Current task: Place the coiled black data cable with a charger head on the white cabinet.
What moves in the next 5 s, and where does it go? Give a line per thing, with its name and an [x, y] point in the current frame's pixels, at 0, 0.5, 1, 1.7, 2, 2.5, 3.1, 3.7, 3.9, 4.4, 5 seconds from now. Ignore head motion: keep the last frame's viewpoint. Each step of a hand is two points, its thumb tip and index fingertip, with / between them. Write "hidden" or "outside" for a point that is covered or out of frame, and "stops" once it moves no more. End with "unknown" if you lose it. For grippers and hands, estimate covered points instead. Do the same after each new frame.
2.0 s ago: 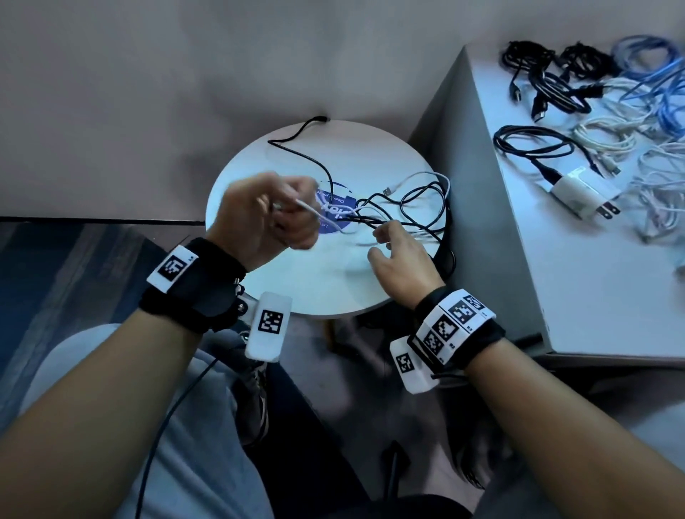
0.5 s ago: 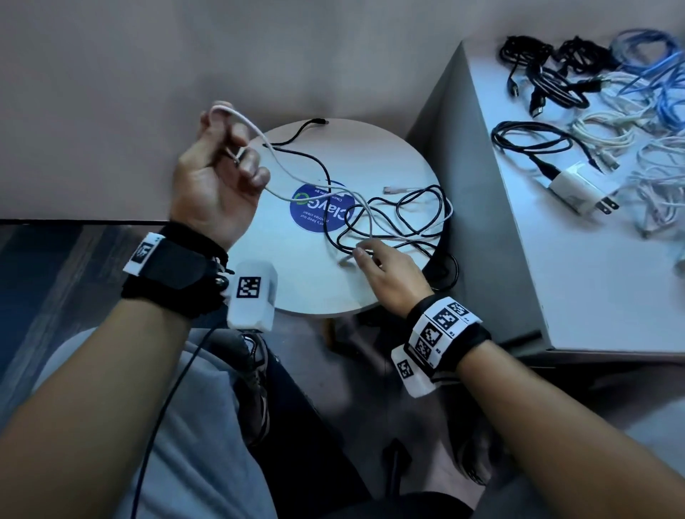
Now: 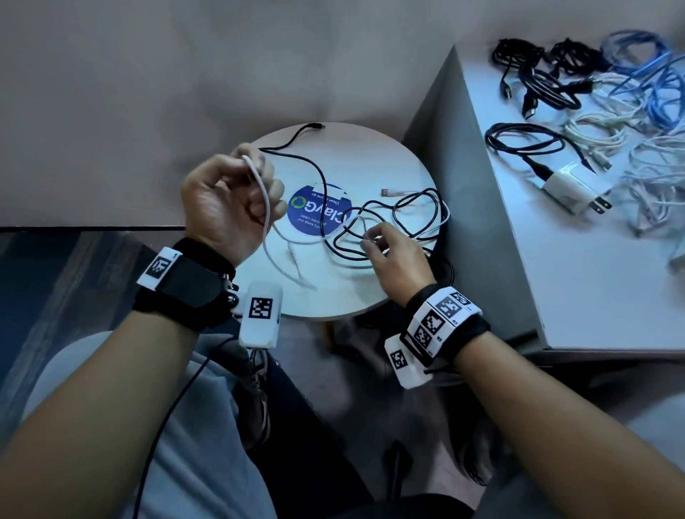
white data cable: [289, 238] [311, 259] [367, 279] [360, 167] [382, 144] [324, 233] [326, 222] [300, 219] [332, 237] [333, 219] [292, 206]
long black cable: [380, 223] [402, 206] stops
left hand: [252, 169]/[255, 175] [334, 225]/[356, 223] [343, 277]/[395, 257] [329, 179]/[344, 224] [326, 181]/[347, 218] [285, 167]/[311, 169] [328, 203]/[347, 226] [297, 169]/[321, 175] [344, 213]/[343, 236] [330, 194]/[362, 209] [286, 162]/[310, 162]
right hand: [364, 239]/[366, 236] [335, 228]/[315, 213] [371, 191]/[357, 205] [386, 159]/[382, 178] [421, 148]/[414, 159] [346, 242]/[325, 246] [347, 194]/[345, 229] [322, 261]/[311, 262] [342, 218]/[346, 218] [364, 182]/[351, 192] [305, 258]/[292, 271]

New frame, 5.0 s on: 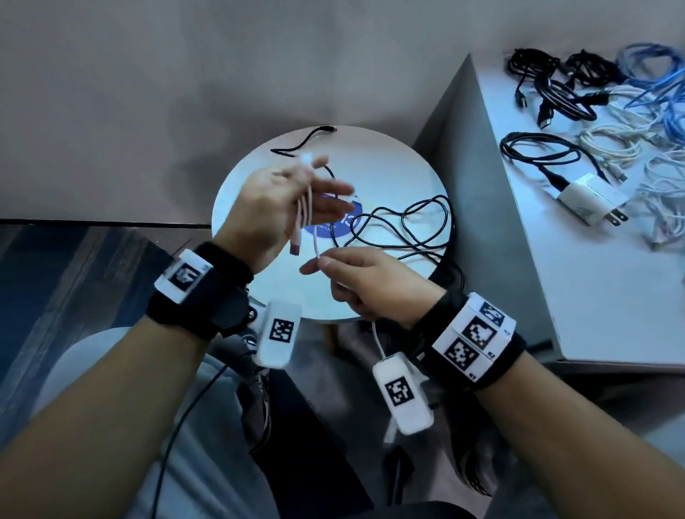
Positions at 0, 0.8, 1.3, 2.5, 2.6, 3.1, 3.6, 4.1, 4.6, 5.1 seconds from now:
white data cable: [308, 209] [344, 220] [314, 199] [352, 250] [359, 245] [361, 235] [343, 238] [362, 235] [348, 230] [351, 226]
left hand: [304, 165]/[327, 165] [340, 189]/[382, 206] [315, 163]/[335, 164] [357, 200]/[344, 237] [350, 211]/[336, 233] [363, 230]/[344, 216] [343, 216]/[329, 218] [358, 217]/[373, 204] [343, 185]/[350, 196] [334, 173]/[332, 210]
right hand: [320, 260]/[306, 273] [371, 185]/[373, 221] [327, 259]/[314, 265] [360, 202]/[368, 237] [366, 205]/[377, 235] [375, 191]/[380, 223] [347, 208]/[357, 240] [374, 191]/[375, 224] [382, 202]/[364, 206] [360, 213]/[348, 216]

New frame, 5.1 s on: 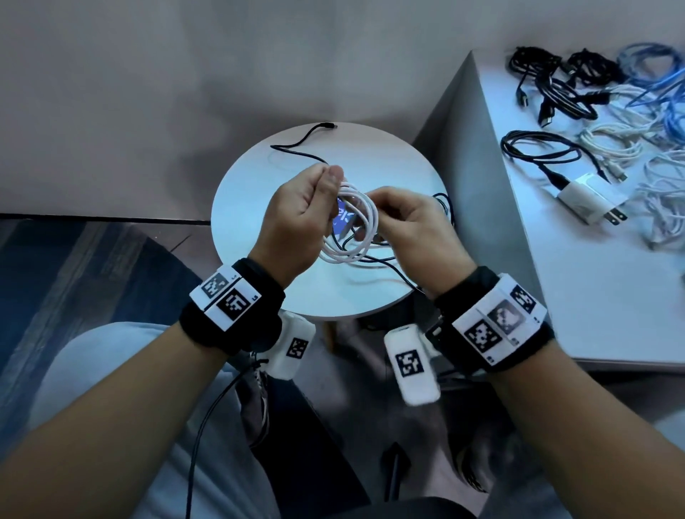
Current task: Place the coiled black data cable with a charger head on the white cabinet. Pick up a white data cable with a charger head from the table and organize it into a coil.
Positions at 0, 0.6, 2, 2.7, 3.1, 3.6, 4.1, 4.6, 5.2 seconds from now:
white data cable: [351, 223] [359, 229] [372, 208] [368, 195] [496, 95] [631, 134] [641, 141] stops
long black cable: [377, 255] [377, 255] [377, 255] [377, 255] [377, 255] [377, 255] [377, 255] [377, 255] [378, 229]
left hand: [335, 169]/[333, 206] [354, 189]/[350, 198] [349, 205]/[361, 203] [348, 187]/[355, 198] [393, 293]/[383, 303] [408, 359]/[394, 356] [398, 350]/[383, 349] [395, 346]/[383, 346] [349, 275]/[345, 252]
right hand: [361, 209]/[349, 212] [353, 219]/[349, 217] [401, 185]/[397, 188] [390, 193]/[373, 193] [540, 83]/[516, 104] outside/[663, 139] outside [455, 85]/[455, 97] [368, 267]/[368, 270]

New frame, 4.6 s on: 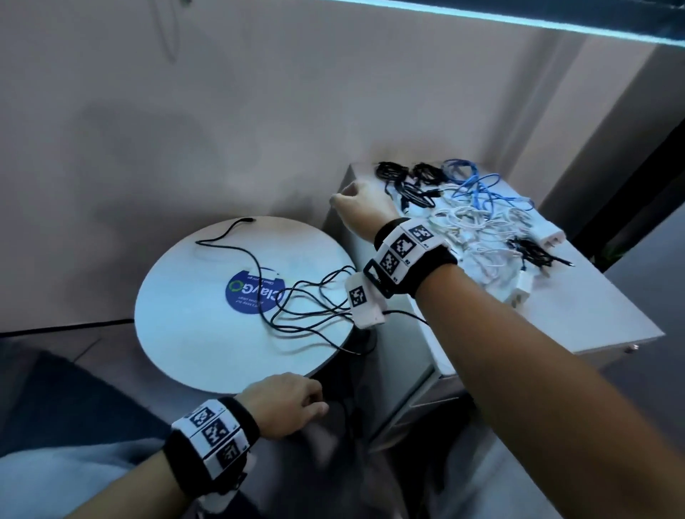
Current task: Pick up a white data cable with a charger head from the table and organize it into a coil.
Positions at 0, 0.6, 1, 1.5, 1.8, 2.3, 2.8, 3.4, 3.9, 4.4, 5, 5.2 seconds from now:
long black cable: [305, 302] [298, 303] [294, 295] [274, 295] [265, 309] [267, 302] [274, 293] [277, 264] [271, 276] [287, 291] [278, 309] [277, 304]
left hand: [326, 404]/[317, 407] [278, 347]/[273, 327] [272, 297]/[258, 315] [256, 296]/[244, 316] [263, 305]/[252, 320] [259, 294]/[241, 309] [271, 294]/[277, 303] [255, 273]/[280, 291] [248, 269]/[268, 275] [265, 284]/[271, 306] [265, 272]/[265, 306] [266, 272]/[284, 304]
right hand: [334, 197]/[338, 203] [295, 336]/[295, 340] [301, 317]/[303, 280] [301, 292]/[292, 291] [275, 305]/[281, 313] [278, 297]/[288, 307] [279, 297]/[266, 285] [302, 263]/[290, 261] [286, 301]/[278, 288] [259, 330]/[262, 335] [269, 276]/[293, 290] [279, 271]/[299, 288]

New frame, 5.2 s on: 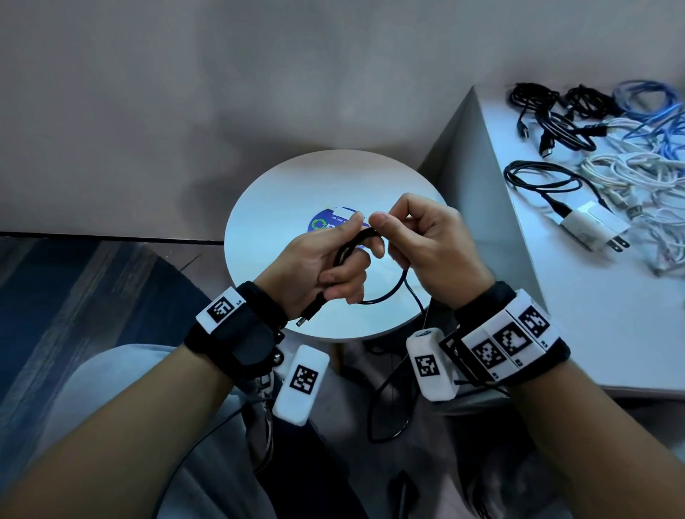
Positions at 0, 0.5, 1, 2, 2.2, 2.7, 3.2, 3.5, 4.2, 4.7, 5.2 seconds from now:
long black cable: [375, 257] [335, 217] [357, 271] [352, 234] [328, 223] [330, 229] [377, 261] [369, 255] [384, 272] [380, 267] [328, 225]
left hand: [361, 213]/[377, 256] [299, 181]/[334, 182] [367, 256]/[354, 277] [322, 192]/[340, 206] [303, 182]/[340, 184] [356, 245]/[346, 261] [357, 215]/[361, 244] [349, 212]/[352, 237] [369, 220]/[374, 256] [368, 216]/[381, 256] [307, 183]/[349, 184]
right hand: [375, 214]/[396, 239] [343, 277]/[338, 276] [359, 265]/[382, 274] [389, 222]/[379, 232] [355, 244]/[338, 252] [372, 277]/[358, 283] [364, 221]/[352, 222] [373, 219]/[368, 238] [380, 200]/[377, 243] [389, 202]/[400, 226] [344, 253]/[329, 250]

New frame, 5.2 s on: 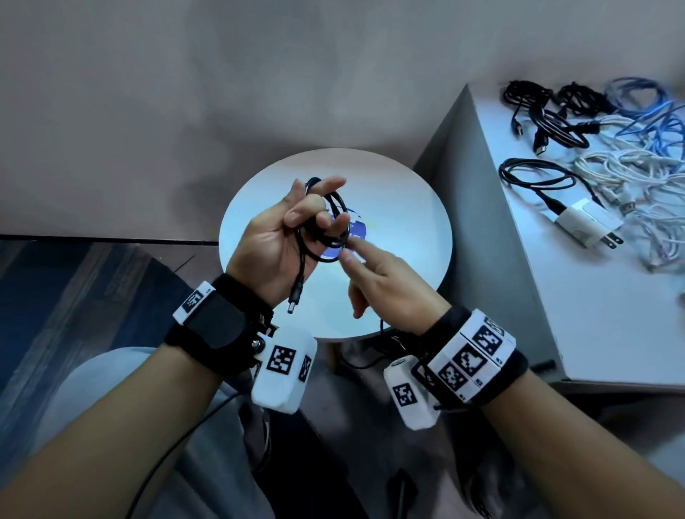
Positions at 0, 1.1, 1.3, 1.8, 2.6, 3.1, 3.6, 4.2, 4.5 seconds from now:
long black cable: [323, 225] [370, 269] [366, 259] [331, 213] [363, 260] [361, 259] [359, 252] [312, 188] [297, 213]
left hand: [301, 183]/[344, 183] [353, 214]/[347, 250] [345, 205]/[343, 237] [286, 173]/[300, 196] [347, 200]/[352, 249] [344, 199]/[358, 239] [351, 214]/[351, 238] [264, 154]/[279, 169] [290, 172]/[299, 197]
right hand: [340, 253]/[325, 250] [371, 208]/[363, 218] [378, 203]/[368, 248] [365, 265]/[356, 263] [367, 219]/[378, 221] [360, 217]/[368, 237] [374, 239]/[367, 230] [351, 252]/[339, 276] [316, 311]/[314, 318]

